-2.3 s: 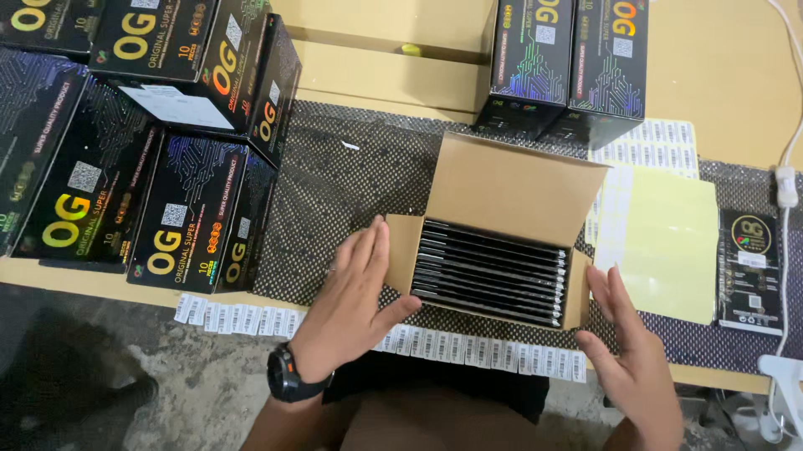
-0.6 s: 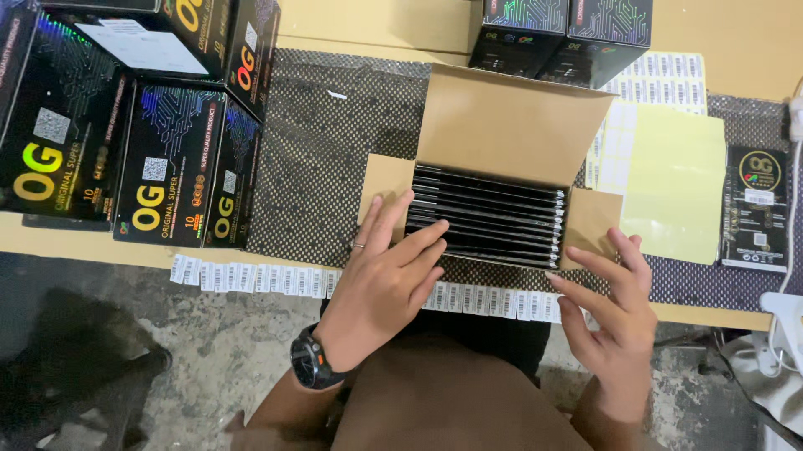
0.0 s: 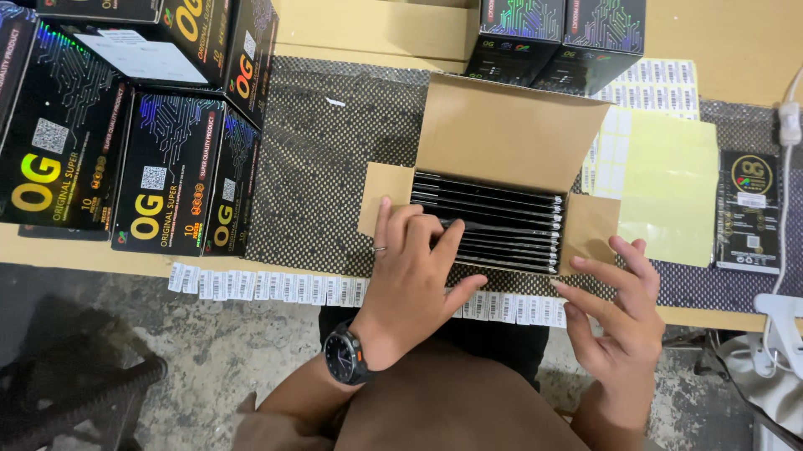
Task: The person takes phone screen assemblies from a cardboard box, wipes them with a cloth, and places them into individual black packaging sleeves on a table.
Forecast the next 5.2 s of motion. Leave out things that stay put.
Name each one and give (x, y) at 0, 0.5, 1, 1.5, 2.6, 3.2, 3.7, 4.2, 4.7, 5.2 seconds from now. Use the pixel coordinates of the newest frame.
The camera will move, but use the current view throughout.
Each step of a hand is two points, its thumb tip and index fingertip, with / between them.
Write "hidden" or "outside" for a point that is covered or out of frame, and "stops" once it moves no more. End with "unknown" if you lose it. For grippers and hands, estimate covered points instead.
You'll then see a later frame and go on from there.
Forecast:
open cardboard OG box: (494, 192) (494, 192) (494, 192) (494, 192) (494, 191) (496, 180) (500, 186) (499, 165) (525, 158) (519, 77)
stack of black sleeved screens: (487, 223) (487, 223) (482, 222) (476, 221) (465, 215) (465, 201) (463, 216) (463, 219) (513, 195) (569, 168)
left hand: (486, 279)/(458, 227) (477, 274)/(467, 221) (463, 300)/(478, 258) (468, 301)/(484, 259) (483, 294)/(474, 271) (483, 274)/(472, 245) (482, 284)/(478, 251) (445, 304)/(437, 277) (493, 249)/(438, 123) (497, 129)/outside
right hand: (570, 297)/(559, 291) (527, 291)/(529, 230) (477, 267)/(501, 192) (486, 264)/(479, 175) (470, 257)/(473, 176) (482, 228)/(480, 150) (480, 233)/(481, 162) (472, 240)/(475, 172) (499, 191)/(493, 150) (584, 146)/(541, 117)

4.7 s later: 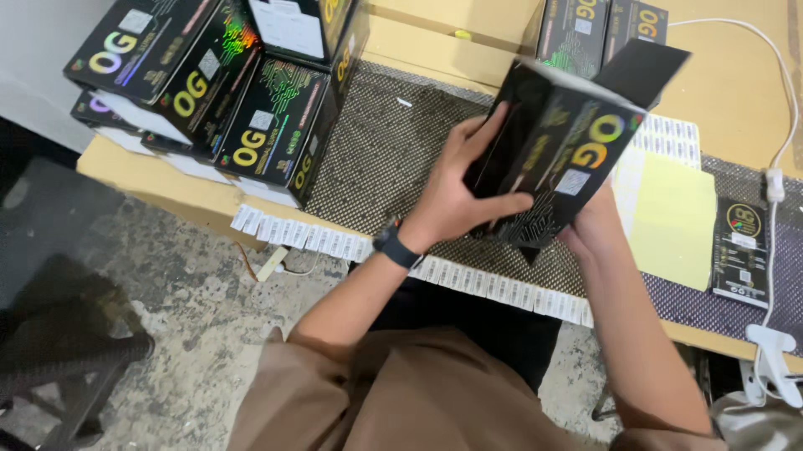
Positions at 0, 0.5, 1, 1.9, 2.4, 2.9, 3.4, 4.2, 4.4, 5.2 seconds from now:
open cardboard OG box: (558, 150) (565, 82) (434, 68) (374, 117) (353, 120) (361, 123) stops
stack of black sleeved screens: (542, 181) (586, 171) (569, 169) (441, 201) (415, 163) stops
single black packaging sleeve: hidden hidden hidden hidden hidden hidden hidden hidden (459, 180) (527, 277)
left hand: (529, 207)/(501, 104) (548, 107)/(543, 12) (342, 68)/(368, 64) (303, 221)/(320, 183) (309, 202)/(321, 199) (307, 207)/(313, 191) (311, 205)/(319, 186) (285, 205)/(281, 181) (287, 228)/(278, 215) (502, 299)/(506, 235)
right hand: (533, 175)/(531, 146) (602, 158)/(567, 138) (604, 164)/(576, 159) (451, 137)/(434, 153) (421, 131)/(428, 143) (447, 159)/(467, 141) (431, 166)/(444, 129) (429, 172)/(464, 134) (460, 190)/(456, 180) (574, 302)/(591, 283)

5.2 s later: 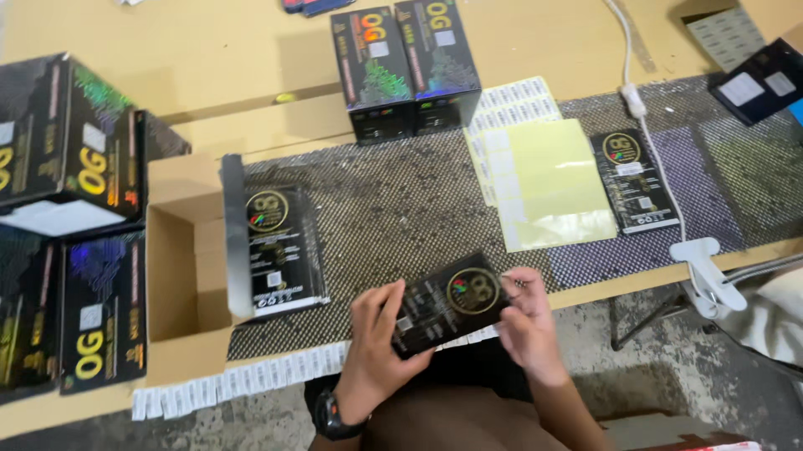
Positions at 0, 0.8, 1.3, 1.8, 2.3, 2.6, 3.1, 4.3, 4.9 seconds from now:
single black packaging sleeve: (449, 304) (433, 326) (420, 294) (408, 255) (365, 257) stops
phone screen assembly: hidden hidden (556, 252) (557, 244) (517, 298) (491, 313) (366, 242) (370, 208) (343, 219)
left hand: (433, 344)/(402, 285) (409, 359)/(395, 300) (408, 336)/(387, 318) (397, 326)/(417, 313) (414, 325)/(441, 292) (448, 387)/(467, 312) (409, 358)/(368, 269) (385, 281)/(384, 219) (353, 296)/(365, 224)
right hand: (503, 308)/(511, 279) (471, 325)/(449, 320) (609, 261)/(571, 277) (613, 254)/(586, 224) (574, 268)/(571, 285) (550, 266)/(510, 230) (461, 364)/(427, 329) (409, 301)/(409, 306) (397, 344)/(398, 341)

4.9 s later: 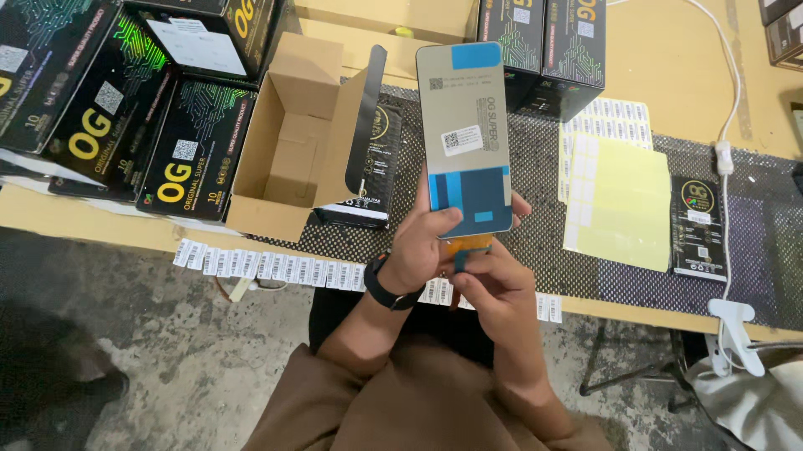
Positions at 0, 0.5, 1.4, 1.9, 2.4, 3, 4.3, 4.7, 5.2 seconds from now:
phone screen assembly: (464, 140) (440, 127) (494, 162) (493, 162) (501, 169) (518, 176) (510, 177) (520, 237) (550, 283)
left hand: (458, 208)/(481, 154) (441, 189)/(458, 137) (487, 231)/(495, 164) (481, 240)/(485, 173) (497, 266)/(478, 174) (501, 252)/(496, 177) (497, 267)/(497, 170) (493, 305)/(522, 214) (504, 335)/(552, 250)
right hand: (459, 277)/(458, 276) (470, 325)/(480, 290) (499, 266)/(503, 254) (499, 264)/(504, 262) (516, 286)/(513, 270) (535, 245)/(563, 204) (514, 287)/(511, 271) (526, 256)/(524, 248) (614, 277)/(602, 238)

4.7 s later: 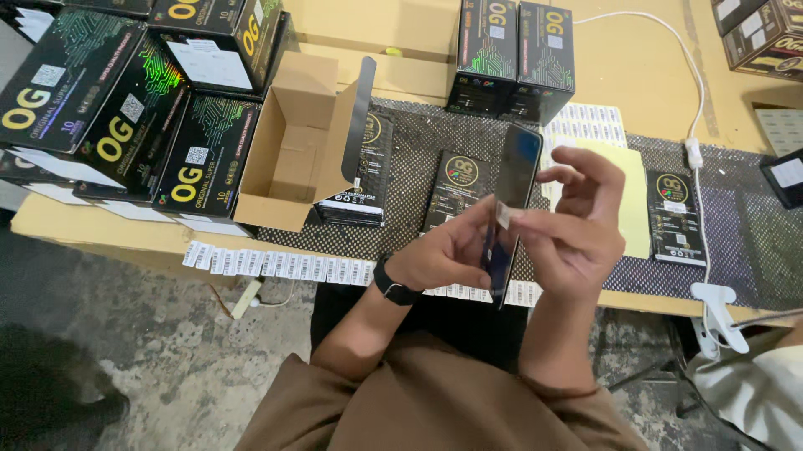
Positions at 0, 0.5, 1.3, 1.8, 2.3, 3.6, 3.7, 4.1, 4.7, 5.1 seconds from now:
phone screen assembly: (511, 215) (540, 251) (540, 235) (518, 203) (527, 195) (480, 252) (471, 260) (456, 268) (519, 213) (535, 214)
left hand: (490, 286)/(513, 200) (501, 308)/(541, 228) (505, 300)/(537, 204) (485, 261)/(487, 174) (507, 280)/(519, 189) (491, 255)/(495, 245) (478, 245)/(479, 234) (447, 222)/(444, 206) (480, 230)/(488, 212) (475, 231)/(503, 241)
right hand: (515, 223)/(514, 217) (592, 231)/(581, 201) (608, 219)/(552, 149) (580, 184)/(589, 158) (539, 188)/(567, 147) (488, 243)/(465, 178) (473, 255)/(454, 177) (457, 272)/(437, 191) (504, 216)/(518, 167) (560, 207)/(556, 191)

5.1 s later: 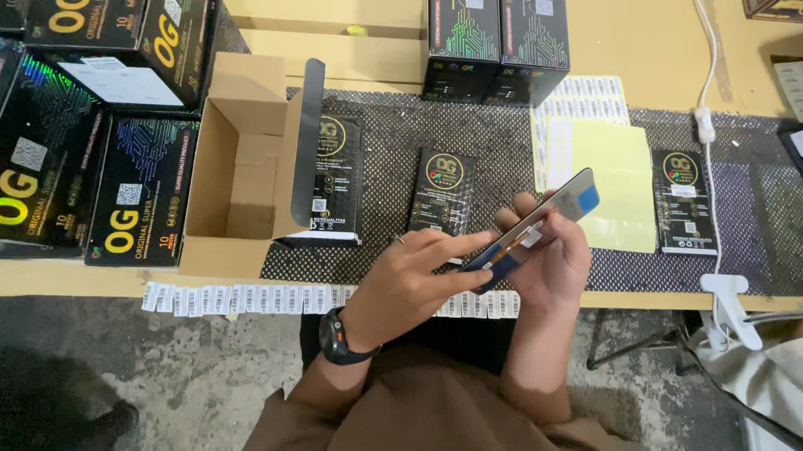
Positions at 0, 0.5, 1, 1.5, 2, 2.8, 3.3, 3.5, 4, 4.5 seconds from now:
phone screen assembly: (527, 232) (522, 241) (503, 174) (517, 198) (499, 175) (496, 209) (504, 217) (501, 219) (496, 234) (505, 253)
translucent printed protective film: hidden hidden (503, 174) (517, 198) (489, 198) (526, 300) (499, 295) (497, 299) (487, 311) (480, 332)
left hand: (459, 263)/(492, 275) (460, 278)/(470, 274) (450, 234)/(456, 220) (469, 274)/(477, 252) (483, 254)/(478, 225) (441, 284)/(445, 263) (419, 255)/(399, 188) (417, 259)/(407, 211) (400, 277)/(381, 216) (400, 284)/(380, 225)
right hand: (556, 215)/(550, 196) (624, 238)/(554, 155) (598, 167)/(610, 157) (619, 171)/(614, 168) (496, 233)/(501, 233) (610, 279)/(607, 286) (588, 297)/(575, 297) (589, 305)/(575, 299) (588, 329)/(576, 318) (590, 367)/(580, 355)

